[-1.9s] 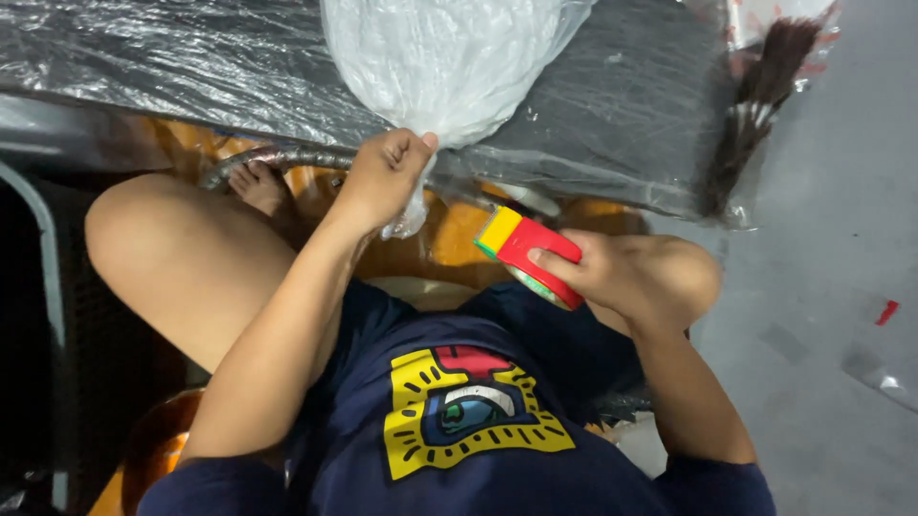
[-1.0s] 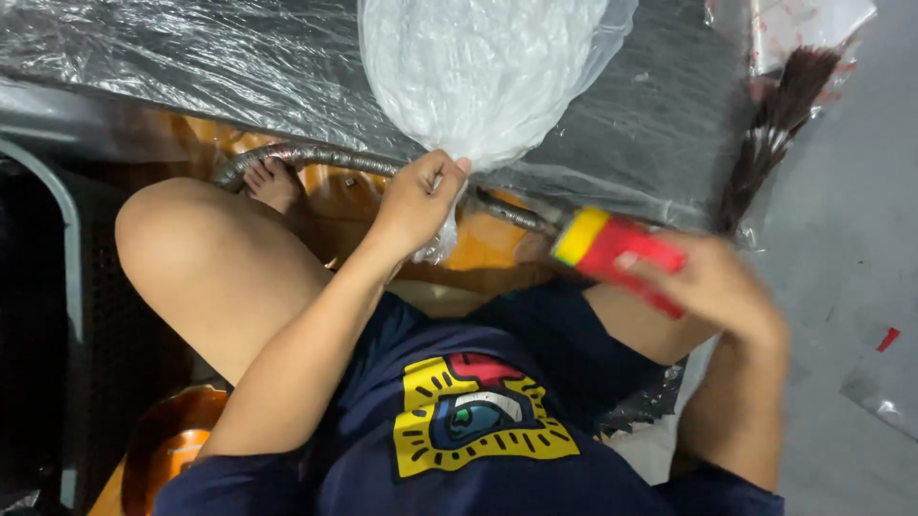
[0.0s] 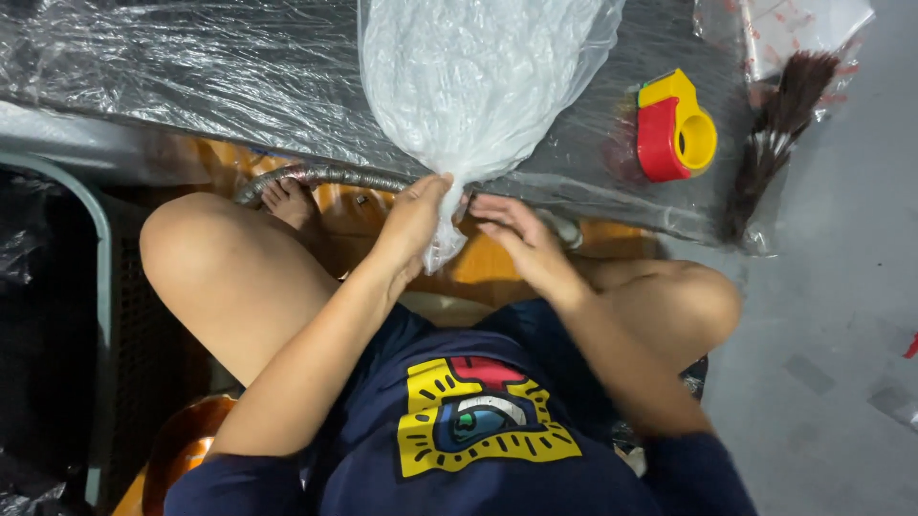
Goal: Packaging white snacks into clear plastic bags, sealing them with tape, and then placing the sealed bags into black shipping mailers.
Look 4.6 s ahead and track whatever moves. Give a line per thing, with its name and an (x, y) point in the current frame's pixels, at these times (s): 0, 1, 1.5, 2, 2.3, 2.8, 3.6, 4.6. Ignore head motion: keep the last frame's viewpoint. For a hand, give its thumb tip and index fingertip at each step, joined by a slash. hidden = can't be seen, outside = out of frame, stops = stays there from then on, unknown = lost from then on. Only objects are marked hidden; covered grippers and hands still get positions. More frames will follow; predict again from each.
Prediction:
clear plastic bag with white contents: (480, 75) (484, 77) (479, 76) (474, 55) (469, 56) (475, 50) (461, 50) (485, 100)
left hand: (453, 179)/(464, 180) (441, 183)/(448, 195) (432, 188)/(438, 210) (424, 192)/(437, 211) (418, 194)/(425, 207) (424, 199)/(421, 202) (426, 208)/(426, 206) (477, 215)/(476, 219)
right hand: (490, 224)/(484, 199) (483, 213)/(477, 204) (439, 190)/(423, 183) (386, 173)/(371, 167) (350, 172)/(329, 178) (452, 197)/(467, 202) (409, 205)/(406, 204) (515, 246)/(497, 251)

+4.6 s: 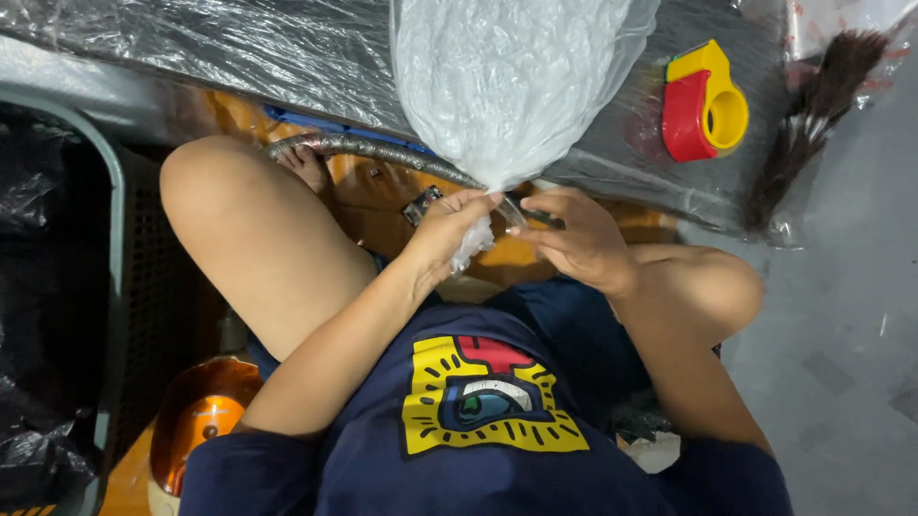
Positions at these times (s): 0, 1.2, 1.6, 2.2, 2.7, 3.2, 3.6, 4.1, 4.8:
right hand: (536, 231)/(516, 236) (533, 219)/(521, 209) (537, 216)/(529, 208) (527, 227)/(530, 219) (541, 213)/(529, 211) (543, 218)/(536, 211) (544, 209)/(540, 204) (556, 214)/(561, 211) (520, 210)/(519, 197)

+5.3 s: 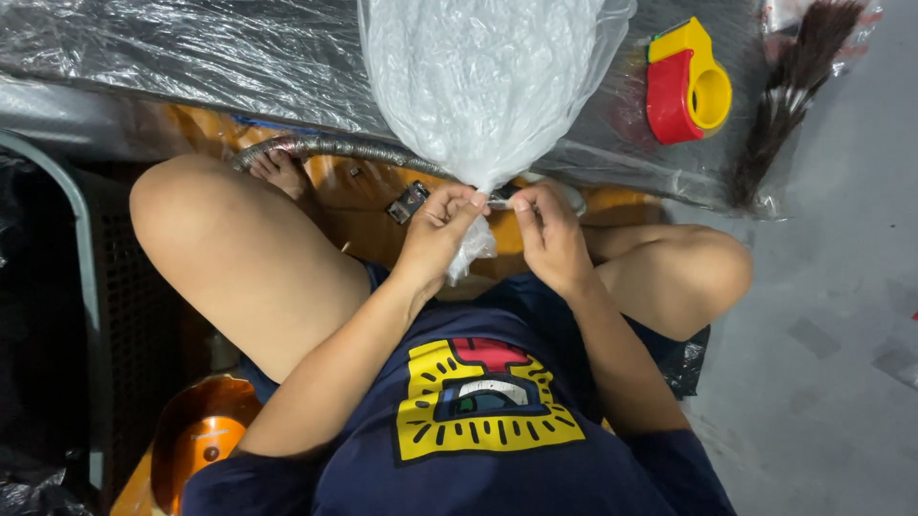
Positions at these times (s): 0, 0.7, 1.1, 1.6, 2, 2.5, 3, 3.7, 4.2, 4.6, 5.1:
clear plastic bag with white contents: (485, 80) (488, 79) (487, 82) (486, 76) (479, 60) (482, 22) outside outside outside outside outside
left hand: (479, 198)/(475, 197) (477, 195)/(478, 209) (475, 197)/(477, 211) (472, 201)/(477, 211) (464, 201)/(471, 208) (460, 203)/(458, 203) (467, 209)/(463, 193) (465, 186)/(483, 166) (531, 153)/(530, 139) (535, 105)/(526, 96) (555, 184)/(549, 70)
right hand: (516, 201)/(511, 202) (480, 194)/(483, 210) (492, 191)/(498, 217) (447, 189)/(438, 191) (436, 196)/(429, 200) (448, 194)/(445, 198) (457, 208)/(460, 185) (501, 167)/(495, 145) (533, 146)/(561, 83) (547, 142)/(566, 112) (551, 133)/(578, 106)

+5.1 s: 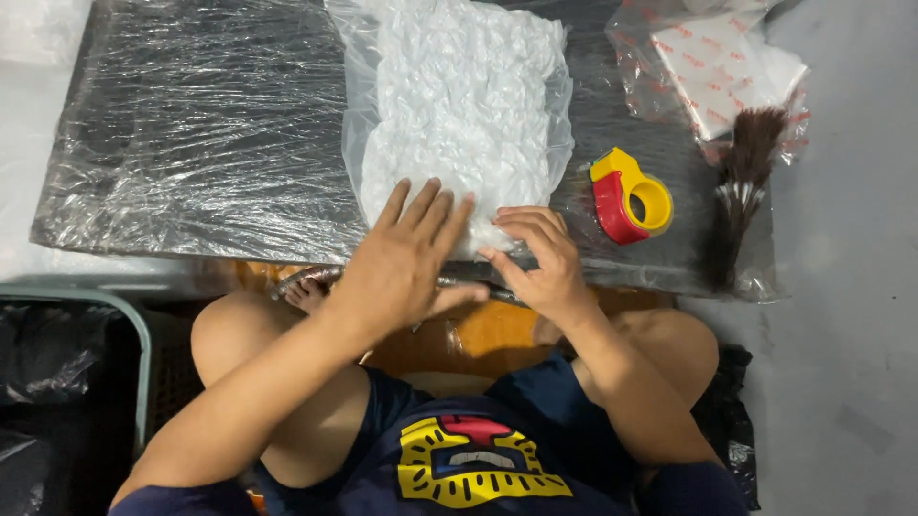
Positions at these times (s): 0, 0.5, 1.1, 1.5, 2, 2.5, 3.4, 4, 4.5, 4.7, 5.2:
clear plastic bag with white contents: (463, 120) (465, 121) (464, 125) (464, 120) (464, 113) (466, 108) (464, 136) (463, 149) (468, 145) (469, 140) (472, 125)
left hand: (484, 282)/(469, 207) (449, 221)/(468, 192) (438, 241)/(457, 190) (453, 234)/(450, 186) (459, 211)/(447, 131) (435, 225)/(457, 145) (449, 240)/(461, 167) (474, 242)/(448, 182) (466, 236)/(457, 139) (468, 225)/(456, 138) (484, 180)/(442, 122)
right hand: (481, 246)/(495, 226) (464, 259)/(485, 217) (460, 241)/(478, 182) (467, 233)/(475, 168) (468, 216)/(471, 170) (461, 203)/(480, 155) (486, 250)/(486, 162) (493, 258)/(484, 170) (496, 230)/(489, 163) (491, 224)/(497, 146) (484, 114)/(498, 97)

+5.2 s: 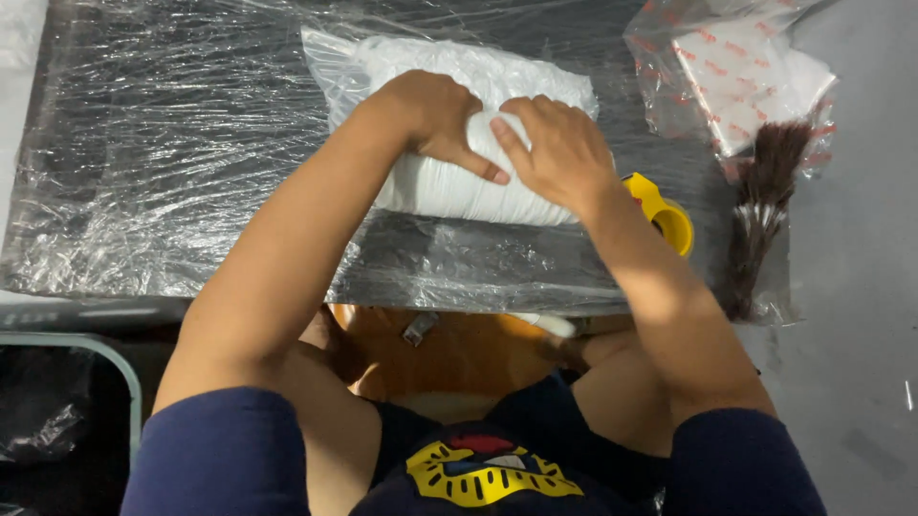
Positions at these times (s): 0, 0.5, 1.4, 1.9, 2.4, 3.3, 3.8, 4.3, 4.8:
clear plastic bag with white contents: (485, 136) (481, 107) (483, 103) (484, 102) (477, 104) (473, 115) (469, 116) (482, 122) (490, 138)
left hand: (499, 193)/(453, 132) (511, 91)/(481, 19) (520, 41)/(485, 31) (511, 56)/(457, 51) (501, 71)/(460, 54) (497, 89)/(456, 69) (490, 98)/(464, 18) (485, 103)/(456, 53) (506, 185)/(466, 94)
right hand: (499, 127)/(512, 107) (509, 55)/(518, 74) (494, 30)/(514, 49) (489, 26)/(504, 55) (510, 32)/(504, 45) (501, 73)/(493, 44) (499, 84)/(485, 46) (487, 87)/(495, 57) (494, 201)/(505, 99)

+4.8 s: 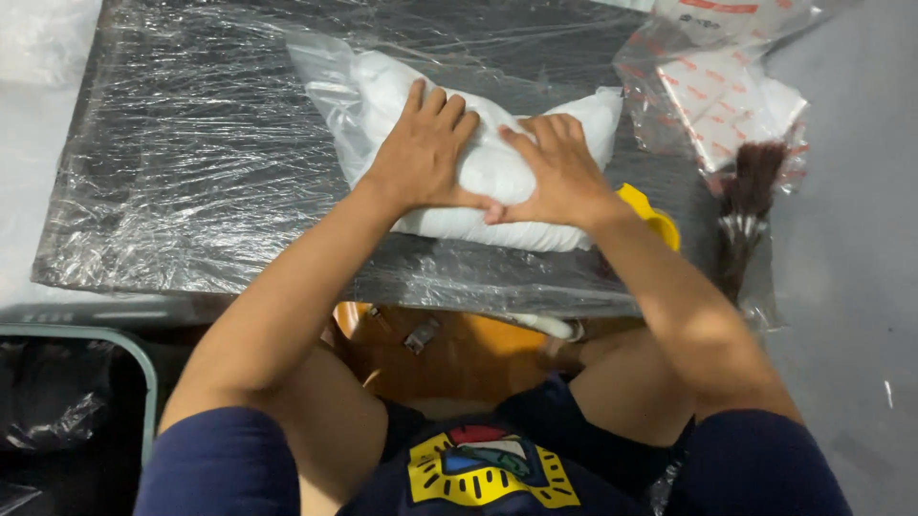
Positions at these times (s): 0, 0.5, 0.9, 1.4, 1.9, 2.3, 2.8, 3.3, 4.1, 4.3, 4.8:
clear plastic bag with white contents: (488, 165) (493, 175) (508, 143) (507, 149) (507, 149) (509, 149) (507, 150) (507, 152) (491, 155) stops
red and yellow tape dispenser: (651, 219) (651, 219) (651, 219) (651, 219) (651, 219) (651, 219) (630, 211) (727, 204) (571, 95) (554, 100) (543, 122)
left hand: (503, 209)/(466, 123) (483, 242)/(486, 114) (494, 209)/(504, 118) (503, 217)/(507, 134) (505, 223)/(525, 143) (474, 179)/(517, 151) (468, 178)/(514, 150) (472, 183)/(513, 154) (483, 188)/(512, 154) (482, 187)/(512, 153) (478, 183)/(500, 144)
right hand: (490, 224)/(502, 129) (491, 244)/(511, 167) (505, 208)/(523, 150) (511, 223)/(533, 138) (513, 219)/(543, 140) (511, 226)/(547, 146) (607, 240)/(638, 233) (715, 225)/(719, 225) (603, 40)/(575, 50) (574, 42)/(552, 54) (558, 68)/(546, 90)

